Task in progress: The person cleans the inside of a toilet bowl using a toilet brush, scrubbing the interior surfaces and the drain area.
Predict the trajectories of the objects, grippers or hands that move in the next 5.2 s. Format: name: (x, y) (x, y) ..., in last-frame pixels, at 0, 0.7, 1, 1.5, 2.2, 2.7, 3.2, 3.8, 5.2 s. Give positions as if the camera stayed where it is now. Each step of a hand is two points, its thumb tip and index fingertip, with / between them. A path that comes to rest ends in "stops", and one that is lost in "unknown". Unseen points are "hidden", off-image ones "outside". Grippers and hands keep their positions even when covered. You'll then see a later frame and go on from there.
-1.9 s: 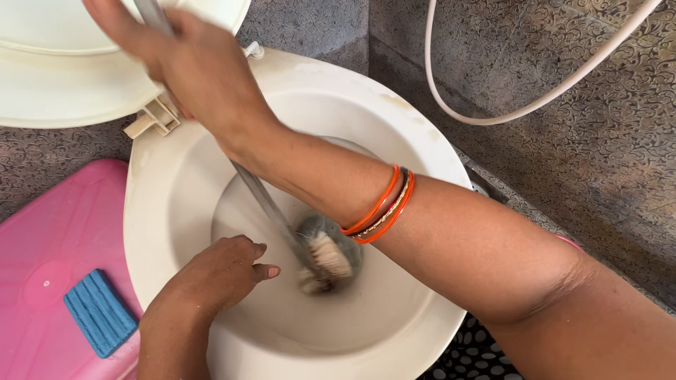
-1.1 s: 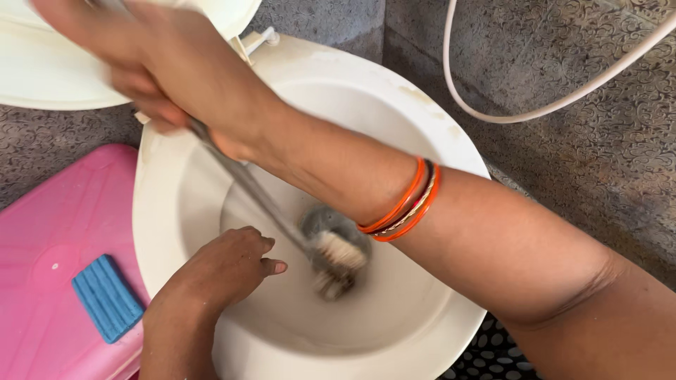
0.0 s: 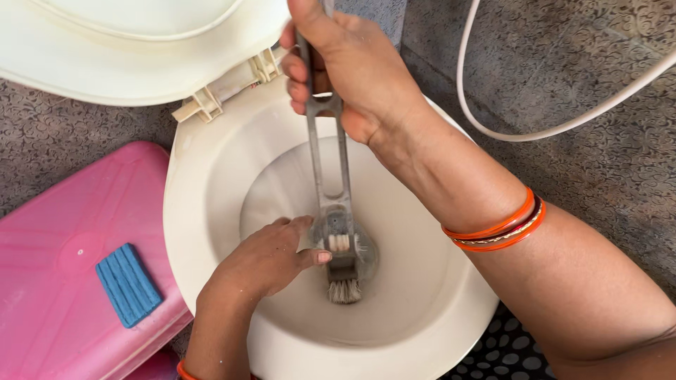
grey long-handled toilet brush: (328, 142) (332, 159) (350, 150) (337, 147) (316, 163) (348, 156) (351, 152) (344, 145) (294, 155)
left hand: (325, 257)/(308, 218) (337, 227)/(311, 186) (337, 261)/(315, 226) (352, 234)/(324, 232) (323, 175)/(336, 194) (330, 283)/(315, 236) (331, 283)/(315, 241) (306, 247)/(292, 252) (302, 312)/(285, 305)
right hand: outside/(294, 49) (288, 39)/(302, 95) (331, 9)/(328, 69) (322, 35)/(309, 70) (274, 104)/(279, 137) (300, 61)/(313, 123) (313, 47)/(315, 109) (329, 49)/(329, 109) (235, 77)/(256, 99)

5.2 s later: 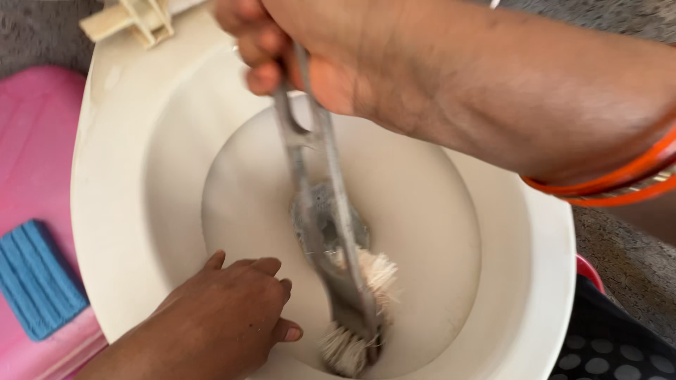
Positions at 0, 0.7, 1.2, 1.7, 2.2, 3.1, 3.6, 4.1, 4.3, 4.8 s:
grey long-handled toilet brush: (304, 121) (296, 160) (289, 156) (302, 169) (280, 107) (250, 201) (206, 280) (233, 253) (221, 288) (224, 326)
left hand: (289, 339)/(264, 323) (274, 340)/(251, 305) (275, 324)/(261, 294) (250, 222)/(260, 180) (243, 209)/(245, 168) (212, 226)/(223, 227) (256, 183)/(255, 174) (16, 159)/(121, 124) (58, 150)/(141, 124) (120, 165)/(174, 149)
right hand: outside/(252, 9) outside/(202, 35) outside outside outside (44, 33)/(89, 58) (78, 256)/(91, 226) (97, 232)/(113, 191) (95, 142)/(149, 104) (101, 348)/(163, 273)

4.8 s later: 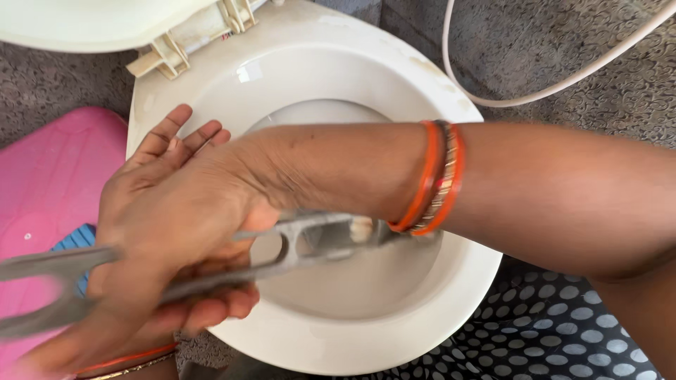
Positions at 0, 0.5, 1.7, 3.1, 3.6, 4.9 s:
grey long-handled toilet brush: (238, 259) (281, 115) (323, 99) (267, 140) (270, 121) (241, 143)
left hand: (160, 145)/(193, 140) (182, 144)/(192, 119) (208, 139)/(213, 114) (260, 155)/(272, 169) (259, 165)/(265, 161) (257, 172)/(251, 164)
right hand: (158, 258)/(192, 226) (155, 78)/(210, 105) (224, 36)/(268, 66) (260, 186)/(265, 182) (261, 162)/(264, 152) (291, 177)/(280, 166)

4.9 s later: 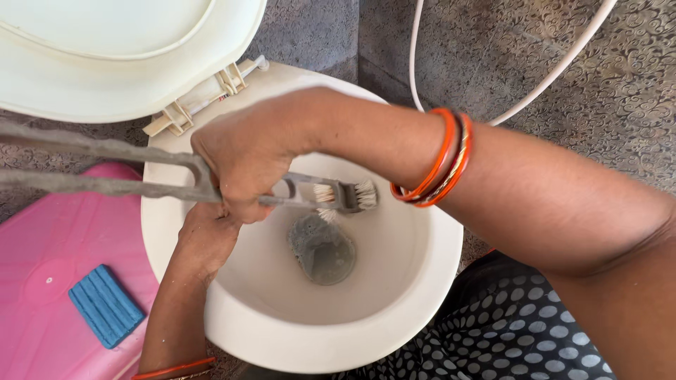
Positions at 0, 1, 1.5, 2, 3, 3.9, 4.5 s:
grey long-handled toilet brush: (232, 185) (271, 120) (266, 157) (253, 161) (281, 166) (337, 136) (326, 156)
left hand: (251, 206)/(247, 200) (255, 196)/(255, 182) (259, 198)/(261, 187) (327, 238)/(329, 205) (307, 254)/(296, 229) (326, 245)/(315, 198) (342, 200)/(352, 208)
right hand: (272, 208)/(264, 199) (254, 124)/(270, 112) (225, 169)/(227, 174) (165, 163)/(171, 148) (205, 127)/(247, 155) (295, 52)/(289, 85) (285, 89)/(280, 107)

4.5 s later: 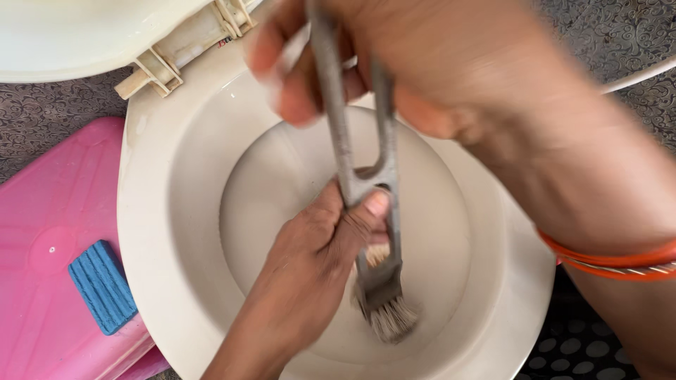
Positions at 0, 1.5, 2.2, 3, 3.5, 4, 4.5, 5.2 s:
grey long-handled toilet brush: (359, 116) (295, 130) (318, 90) (279, 123) (282, 136) (292, 120) (276, 133) (281, 114)
left hand: (381, 189)/(393, 194) (245, 183)/(239, 166) (240, 181)/(244, 166) (234, 179)/(242, 163) (236, 179)/(245, 166) (240, 180)/(247, 165) stops
right hand: outside/(281, 25) outside/(265, 83) outside/(311, 41) outside/(276, 79) outside/(273, 83) (213, 2)/(274, 115) (202, 62)/(226, 131) (190, 42)/(232, 119)

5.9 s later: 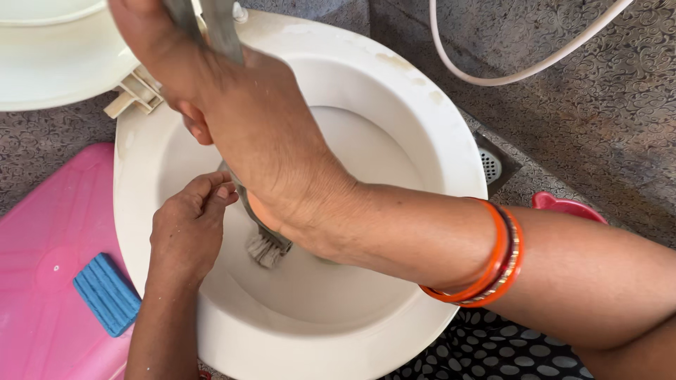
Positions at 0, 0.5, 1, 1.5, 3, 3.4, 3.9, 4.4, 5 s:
grey long-handled toilet brush: (230, 137) (259, 117) (254, 130) (243, 136) (254, 114) (257, 97) (277, 104) (287, 130) (304, 127)
left hand: (224, 188)/(228, 177) (205, 187)/(220, 174) (193, 186)/(209, 171) (192, 185)/(205, 170) (190, 187)/(208, 170) (188, 187)/(206, 173) (182, 189)/(199, 172) (155, 198)/(170, 182) (132, 208)/(134, 184)
right hand: (148, 45)/(185, 121) (184, 38)/(217, 115) (169, 60)/(202, 128) (153, 72)/(188, 140) (184, 46)/(207, 105) (195, 4)/(226, 86) (229, 6)/(239, 86) outside/(261, 71) outside/(297, 20)

